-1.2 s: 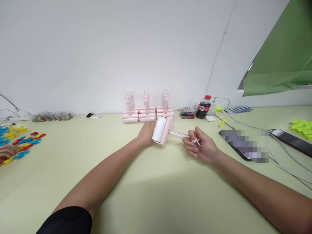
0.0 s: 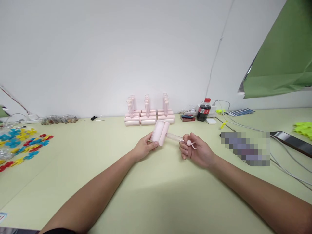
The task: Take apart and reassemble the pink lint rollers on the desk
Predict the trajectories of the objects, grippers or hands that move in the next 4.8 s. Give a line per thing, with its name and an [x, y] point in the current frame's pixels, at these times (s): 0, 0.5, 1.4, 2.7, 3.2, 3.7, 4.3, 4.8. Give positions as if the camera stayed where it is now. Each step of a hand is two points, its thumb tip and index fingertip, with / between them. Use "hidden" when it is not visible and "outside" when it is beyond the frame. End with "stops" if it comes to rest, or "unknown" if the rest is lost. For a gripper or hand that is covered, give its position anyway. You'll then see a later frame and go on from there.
pink lint roller: [167, 135] [176, 136] [174, 106] [172, 104] stops
translucent roller cover: [157, 131] [165, 144] [174, 115] [172, 113] stops
translucent roller cover: [148, 122] [148, 122] [148, 122] [148, 122] [143, 124] [159, 146] [144, 128] [146, 129]
white adhesive roll: hidden hidden hidden hidden hidden [161, 143] [172, 135] [172, 137]
pink roller frame: [148, 118] [148, 118] [148, 118] [148, 118] [145, 119] [166, 136] [179, 135] [178, 137]
clear roller handle with pink heart loop: [148, 108] [148, 108] [148, 108] [148, 108] [149, 107] [188, 134] [196, 136] [194, 136]
left hand: [160, 143]/[159, 133] [163, 155]/[162, 136] [163, 155]/[167, 147] [163, 154]/[166, 148] [159, 145]/[161, 143] unknown
right hand: [189, 133]/[186, 141] [181, 130]/[182, 129] [172, 97]/[173, 97] [148, 121]/[145, 112] [148, 120]/[146, 112] [169, 149]/[170, 129] [181, 140]/[183, 127] [178, 140]/[181, 129]

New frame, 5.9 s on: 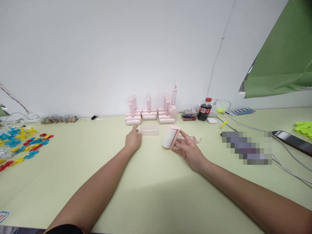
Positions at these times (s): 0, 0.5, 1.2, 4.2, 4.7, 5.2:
white adhesive roll: [169, 137] [160, 140] [166, 149] [165, 136] [168, 138] [166, 139]
pink roller frame: [175, 138] [167, 141] [171, 153] [170, 136] [173, 139] [171, 140]
clear roller handle with pink heart loop: [192, 139] [178, 147] hidden [186, 138] [186, 139] hidden
left hand: [140, 134]/[137, 126] [165, 146]/[162, 134] [166, 155]/[170, 145] unknown
right hand: [175, 143]/[179, 131] [171, 153]/[172, 137] [173, 155]/[169, 152] [166, 151]/[163, 147] [171, 155]/[169, 155] [177, 147]/[171, 136]

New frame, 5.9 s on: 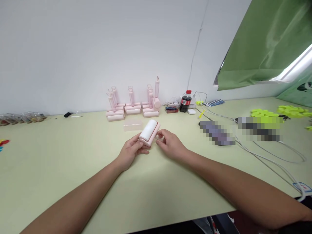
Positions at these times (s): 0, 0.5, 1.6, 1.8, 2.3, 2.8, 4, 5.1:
white adhesive roll: [148, 131] [148, 132] [151, 138] [150, 137] [142, 135] [144, 136] [142, 135] [150, 140]
pink roller frame: [154, 134] [153, 136] [152, 150] [152, 150] [157, 146] [156, 149] stops
clear roller handle with pink heart loop: hidden hidden [162, 168] [162, 168] [175, 155] [176, 160] stops
left hand: [145, 142]/[148, 135] [143, 141]/[146, 135] [146, 145]/[150, 137] [145, 141]/[146, 134] [137, 133]/[131, 131] [139, 134]/[133, 134] [137, 134]/[131, 135] [141, 138]/[137, 137]
right hand: [158, 141]/[157, 138] [157, 144]/[156, 139] [153, 138]/[156, 132] [153, 138]/[155, 130] [159, 134]/[158, 129] [157, 139]/[152, 133] [159, 137]/[153, 133] [160, 137]/[153, 135]

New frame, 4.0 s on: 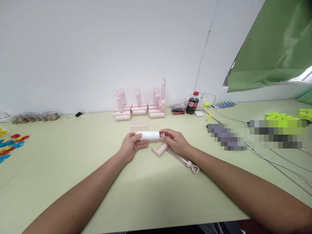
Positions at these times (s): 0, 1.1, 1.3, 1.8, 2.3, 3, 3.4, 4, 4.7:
white adhesive roll: [148, 135] [156, 140] [157, 140] [154, 152] [155, 155] [158, 163] [159, 163] [155, 160] [154, 145]
round pink end cap: [162, 136] [161, 131] [161, 131] [155, 141] [154, 144] [149, 154] [149, 153] [146, 138] hidden
round pink end cap: hidden [144, 139] [142, 139] [144, 138] [144, 142] [143, 147] hidden hidden [134, 136]
left hand: [143, 134]/[137, 135] [146, 138]/[142, 137] [144, 137]/[141, 136] [148, 139]/[145, 134] [150, 142]/[150, 144] [140, 143]/[142, 144] [148, 155]/[151, 154] [145, 142]/[146, 138] [150, 145]/[151, 142]
right hand: [165, 138]/[159, 134] [166, 138]/[158, 136] [166, 139]/[159, 137] [163, 146]/[154, 148] [162, 148]/[155, 150] [163, 154]/[158, 157] [163, 155]/[161, 160] [160, 151]/[156, 156] [162, 142]/[156, 145]

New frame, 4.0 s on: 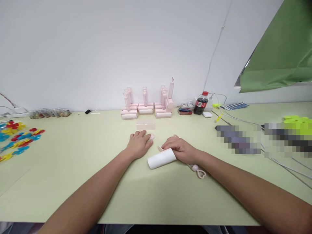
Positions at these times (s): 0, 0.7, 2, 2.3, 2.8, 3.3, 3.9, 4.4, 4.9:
white adhesive roll: [161, 159] [161, 144] [129, 118] stops
pink roller frame: [161, 148] hidden [167, 148] [169, 145] [168, 145] [161, 154] [159, 151] [149, 130] [145, 128]
clear roller handle with pink heart loop: [193, 167] [193, 167] [189, 161] [188, 158] [179, 153] [171, 148] [168, 147] [170, 141] [137, 153]
left hand: [151, 140]/[152, 137] [157, 144]/[158, 141] [149, 130]/[146, 129] [165, 154]/[160, 153] [162, 152]/[160, 147] [165, 148]/[167, 152] [163, 145]/[165, 145] [150, 128]/[150, 130] [140, 126]/[141, 127]
right hand: [167, 151]/[162, 155] [168, 142]/[163, 145] [174, 144]/[166, 138] [177, 133]/[178, 134] [171, 147]/[171, 149] [169, 151]/[167, 152] [171, 150]/[170, 152] [170, 143]/[166, 143] [142, 152]/[137, 143]

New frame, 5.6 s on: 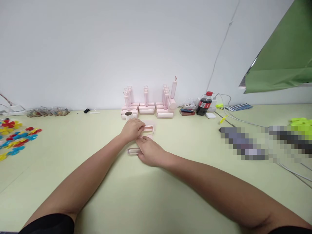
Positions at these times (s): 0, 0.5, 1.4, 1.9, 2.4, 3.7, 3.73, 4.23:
clear roller handle with pink heart loop: [136, 151] [137, 152] [138, 150] [138, 150] [139, 151] [145, 133] [144, 133] [142, 132]
left hand: [143, 127]/[145, 128] [143, 132]/[145, 133] [137, 137]/[138, 136] [138, 137]/[137, 135] [139, 136]/[139, 134] [148, 132]/[145, 135] [146, 130]/[143, 134] [136, 124]/[139, 134]
right hand: [138, 153]/[135, 144] [137, 155]/[134, 148] [136, 155]/[135, 143] [137, 153]/[136, 144] [140, 153]/[138, 146] [145, 141]/[147, 140] [145, 141]/[146, 140] [143, 140]/[144, 142]

